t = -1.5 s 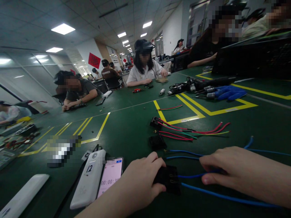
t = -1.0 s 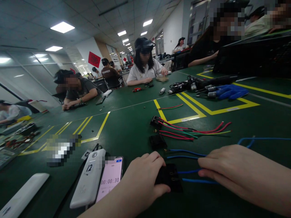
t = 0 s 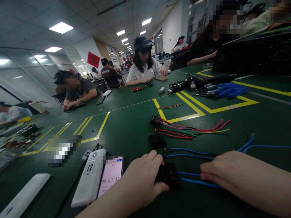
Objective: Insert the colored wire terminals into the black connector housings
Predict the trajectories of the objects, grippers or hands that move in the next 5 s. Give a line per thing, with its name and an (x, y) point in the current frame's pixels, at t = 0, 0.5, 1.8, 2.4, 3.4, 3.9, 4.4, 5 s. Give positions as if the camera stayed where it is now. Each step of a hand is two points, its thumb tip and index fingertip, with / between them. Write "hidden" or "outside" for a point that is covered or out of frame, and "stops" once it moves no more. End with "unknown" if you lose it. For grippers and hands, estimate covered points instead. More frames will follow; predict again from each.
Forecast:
right hand: (201, 169)/(209, 182) (197, 164)/(207, 178) (198, 164)/(207, 177) (201, 165)/(208, 179) (192, 153)/(177, 153) (204, 177)/(203, 190) (210, 172)/(197, 184) (205, 170)/(194, 182)

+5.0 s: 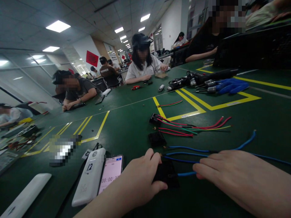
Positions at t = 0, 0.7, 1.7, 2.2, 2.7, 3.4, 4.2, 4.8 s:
right hand: (205, 168)/(194, 180) (205, 172)/(196, 182) (202, 165)/(198, 181) (201, 164)/(198, 177) (200, 167)/(199, 182) (198, 166)/(202, 181) (196, 165)/(199, 178) unknown

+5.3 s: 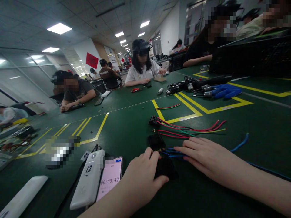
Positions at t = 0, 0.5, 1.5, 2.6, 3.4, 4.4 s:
black connector housing: (165, 168) (165, 166) (163, 150) (162, 138) stops
bundle of blue wires: (207, 156) (204, 146) stops
black connector with red and green wires: (155, 122) (155, 122) hidden (163, 170) (166, 173) (165, 168)
black connector housing: (156, 142) (156, 142) (154, 134) (153, 126) stops
left hand: (165, 179)/(160, 162) (162, 175)/(161, 160) (161, 159)/(158, 147) (149, 177)/(153, 154) (159, 189)/(164, 168) (163, 181)/(161, 164)
right hand: (186, 151)/(172, 149) (186, 133)/(185, 133) unknown

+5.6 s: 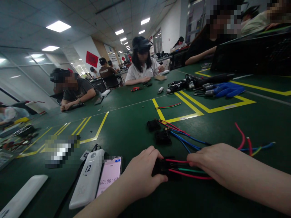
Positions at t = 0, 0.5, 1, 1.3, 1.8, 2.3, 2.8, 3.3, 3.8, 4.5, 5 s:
right hand: (199, 159)/(192, 168) (200, 157)/(188, 164) (197, 155)/(185, 163) (199, 159)/(193, 167) (199, 157)/(188, 164) (200, 156)/(190, 165) (197, 154)/(191, 163) (197, 156)/(195, 166) (198, 156)/(197, 167) (197, 159)/(194, 167) (197, 160)/(194, 169)

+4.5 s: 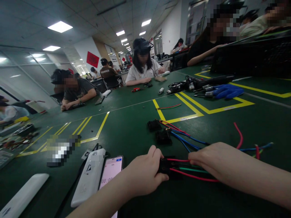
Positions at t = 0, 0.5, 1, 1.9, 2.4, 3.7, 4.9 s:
left hand: (166, 180)/(163, 164) (167, 180)/(163, 166) (164, 182)/(163, 165) (162, 185)/(160, 166) stops
right hand: (197, 159)/(194, 167) (196, 160)/(194, 168) (196, 159)/(194, 168) (199, 159)/(192, 168) (200, 155)/(187, 162) (201, 155)/(186, 162) (198, 153)/(187, 160)

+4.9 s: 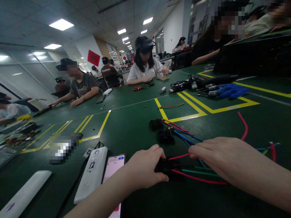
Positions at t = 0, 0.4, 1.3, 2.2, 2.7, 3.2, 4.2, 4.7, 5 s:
right hand: (201, 152)/(190, 159) (204, 159)/(195, 167) unknown

